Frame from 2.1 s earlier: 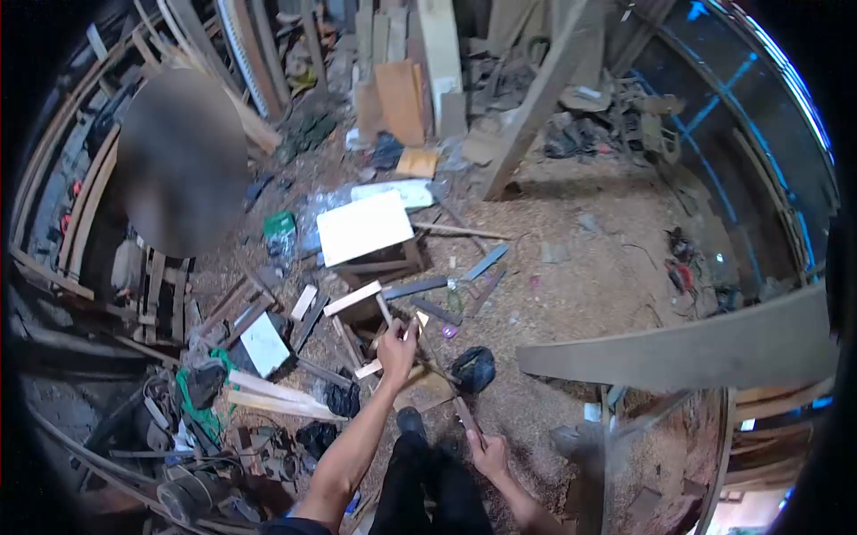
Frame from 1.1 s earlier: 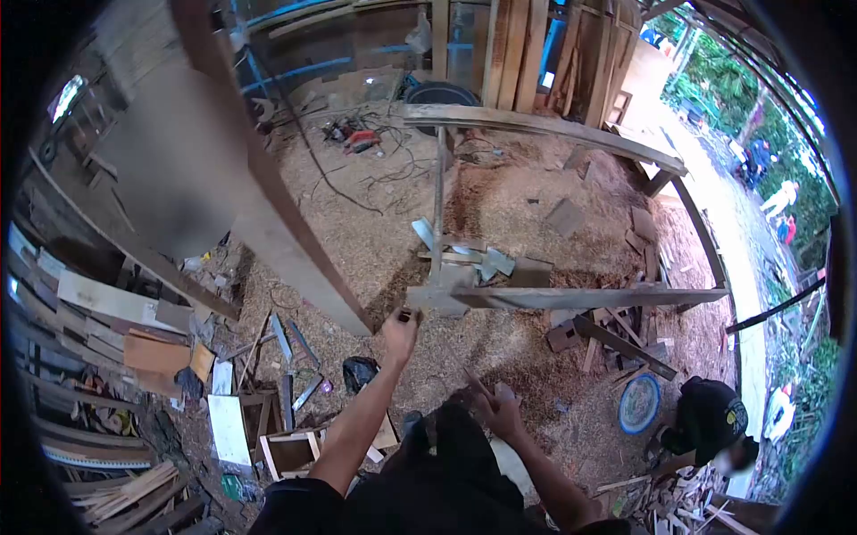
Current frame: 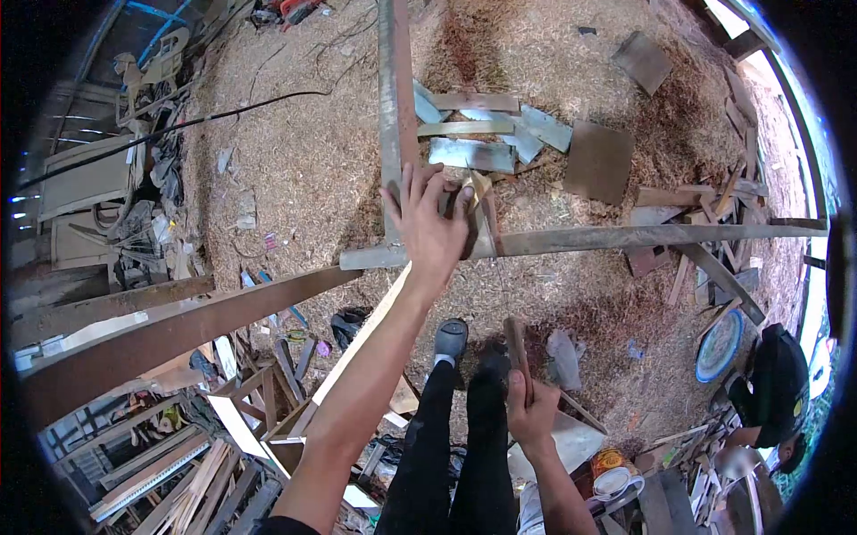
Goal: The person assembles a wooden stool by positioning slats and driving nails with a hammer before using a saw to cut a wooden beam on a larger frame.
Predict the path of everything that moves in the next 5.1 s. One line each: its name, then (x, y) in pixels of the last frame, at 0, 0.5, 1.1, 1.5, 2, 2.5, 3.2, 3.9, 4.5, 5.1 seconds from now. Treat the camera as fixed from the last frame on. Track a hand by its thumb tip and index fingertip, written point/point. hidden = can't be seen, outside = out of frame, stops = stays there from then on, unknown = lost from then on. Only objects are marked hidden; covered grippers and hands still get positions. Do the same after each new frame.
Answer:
hand saw with wooden handle: (510, 318) (484, 286) (487, 246) (492, 247) (496, 262) (505, 277) (494, 240) (490, 222) (499, 243) (497, 201)
long pale wooden slat: (379, 313) (392, 297) (395, 294) (398, 288) (403, 280) (476, 179) (406, 280) (407, 276) (408, 278) (474, 160)
left hand: (464, 192)/(452, 187) (459, 187)/(448, 189) (458, 187)/(445, 187) (458, 190)/(446, 183) (457, 188)/(445, 187) (463, 188)/(448, 189) (460, 187)/(443, 189) (464, 189)/(451, 191) (461, 185)/(448, 186) (460, 165)/(452, 166)
right hand: (511, 375)/(512, 397) (484, 352)/(483, 377) (494, 317)/(499, 334) (503, 319)/(511, 341) (512, 331)/(515, 347) (520, 347)/(526, 364) (506, 306)/(510, 318) (501, 276)/(503, 282) (513, 298)/(513, 312) (496, 239)/(503, 244)

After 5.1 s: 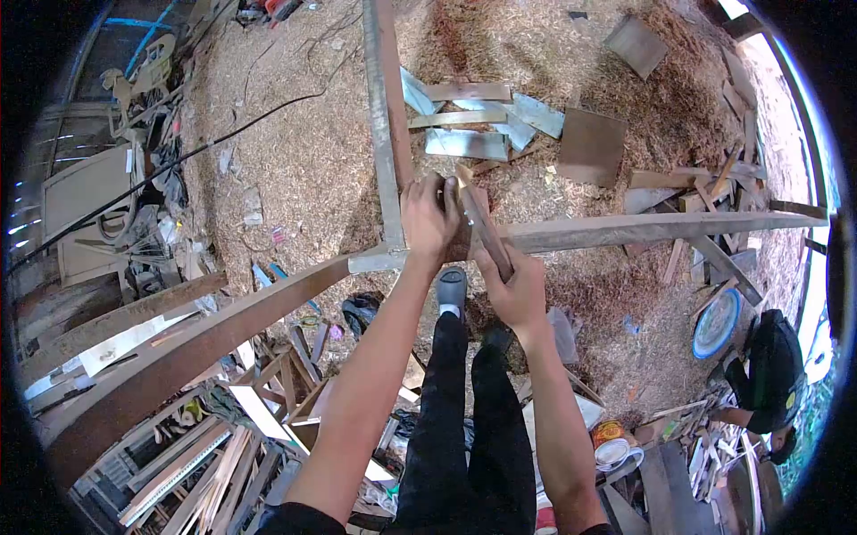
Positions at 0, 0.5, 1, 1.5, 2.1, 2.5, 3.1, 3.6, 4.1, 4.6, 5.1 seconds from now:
hand saw with wooden handle: (479, 218) (464, 203) (471, 214) (494, 254) (483, 235) (489, 242) (478, 222) (461, 186) (478, 220) (482, 205) (463, 192)
long pale wooden slat: (461, 175) (462, 176) (462, 177) (462, 177) (462, 179) (464, 179) (464, 176) (463, 175) (463, 178) (372, 300) (447, 181)
left hand: (448, 181)/(441, 181) (448, 184)/(444, 187) (447, 182)/(443, 186) (450, 188)/(444, 184) (450, 192)/(446, 191) (448, 188)/(445, 186) (451, 189)/(445, 183) (450, 187)/(444, 183) (450, 190)/(444, 186) (459, 187)/(451, 187) (435, 165)/(432, 178)
right hand: (478, 253)/(486, 254) (476, 246)/(480, 268) (485, 278)/(485, 283) (513, 316)/(510, 324) (503, 288)/(504, 269) (512, 305)/(511, 288) (494, 278)/(496, 272) (484, 236)/(487, 237) (493, 280)/(498, 291) (480, 249)/(483, 268) (471, 224)/(479, 247)

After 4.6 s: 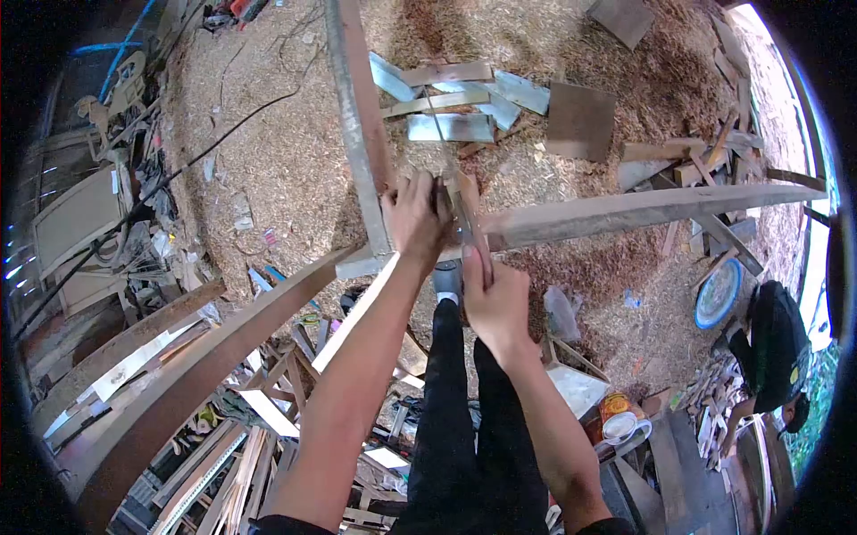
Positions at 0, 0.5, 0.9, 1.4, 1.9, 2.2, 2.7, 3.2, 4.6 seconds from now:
hand saw with wooden handle: (462, 207) (441, 195) (440, 194) (441, 202) (455, 223) (434, 189) (452, 216) (465, 229) (473, 222)
long pale wooden slat: (360, 310) (426, 178) (433, 166) (436, 169) (435, 176) (420, 236) (398, 329) (446, 174) (449, 181)
left hand: (439, 185)/(431, 186) (412, 164)/(411, 176) (420, 172)/(416, 174) (425, 181)/(419, 179) (427, 178)/(421, 180) (426, 180)/(419, 181) (424, 189)/(414, 173) (432, 180)/(426, 184) (420, 166)/(419, 179)
right hand: (463, 255)/(468, 271) (452, 229)/(463, 249) (455, 223)/(462, 241) (461, 258)/(467, 263) (478, 284)/(480, 266) (454, 239)/(460, 227) (471, 281)/(483, 293) (480, 271)/(485, 272) (493, 290)/(504, 319)

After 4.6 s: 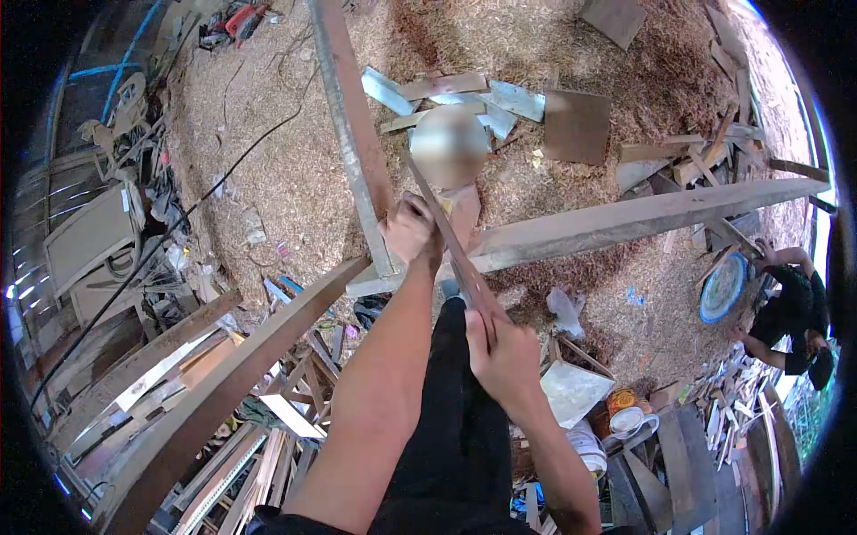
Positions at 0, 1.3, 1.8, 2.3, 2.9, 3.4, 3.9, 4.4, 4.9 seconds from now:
hand saw with wooden handle: (458, 257) (465, 267) (473, 274) (457, 247) (467, 271) (464, 254) (470, 287) (458, 242) (481, 300)
long pale wooden slat: (443, 207) (445, 205) (445, 212) (453, 214) stops
right hand: (475, 317)/(488, 339) (484, 337)/(491, 342) (491, 324)/(500, 332) (475, 297)/(482, 315) (475, 331)/(480, 345) (474, 304)/(478, 318) (477, 352)/(484, 369) (472, 290)/(477, 303) (496, 362)/(502, 375)

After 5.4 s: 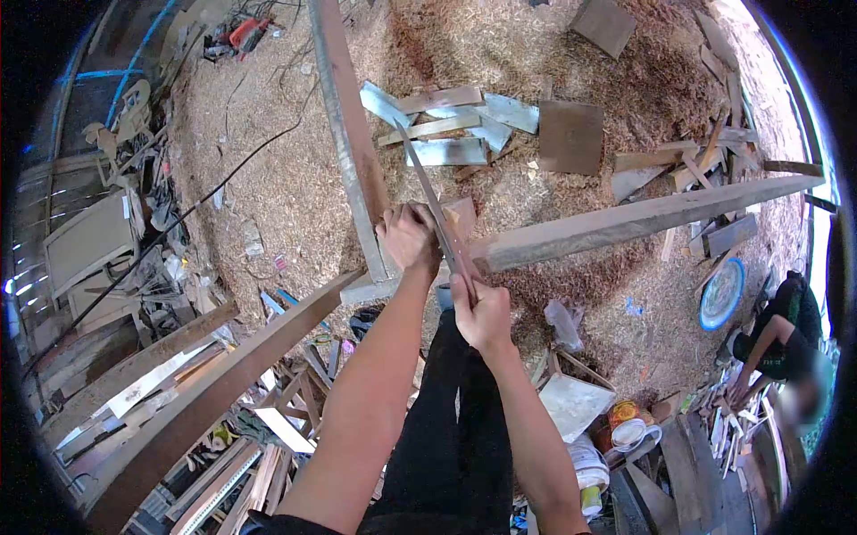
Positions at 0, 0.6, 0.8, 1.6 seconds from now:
hand saw with wooden handle: (442, 227) (472, 292) (448, 223) (468, 186)
long pale wooden slat: (449, 217) (451, 216) (438, 212) (427, 197)
right hand: (455, 278)/(460, 289) (487, 348)/(487, 358) (464, 265)/(467, 267) (451, 251)/(464, 241)

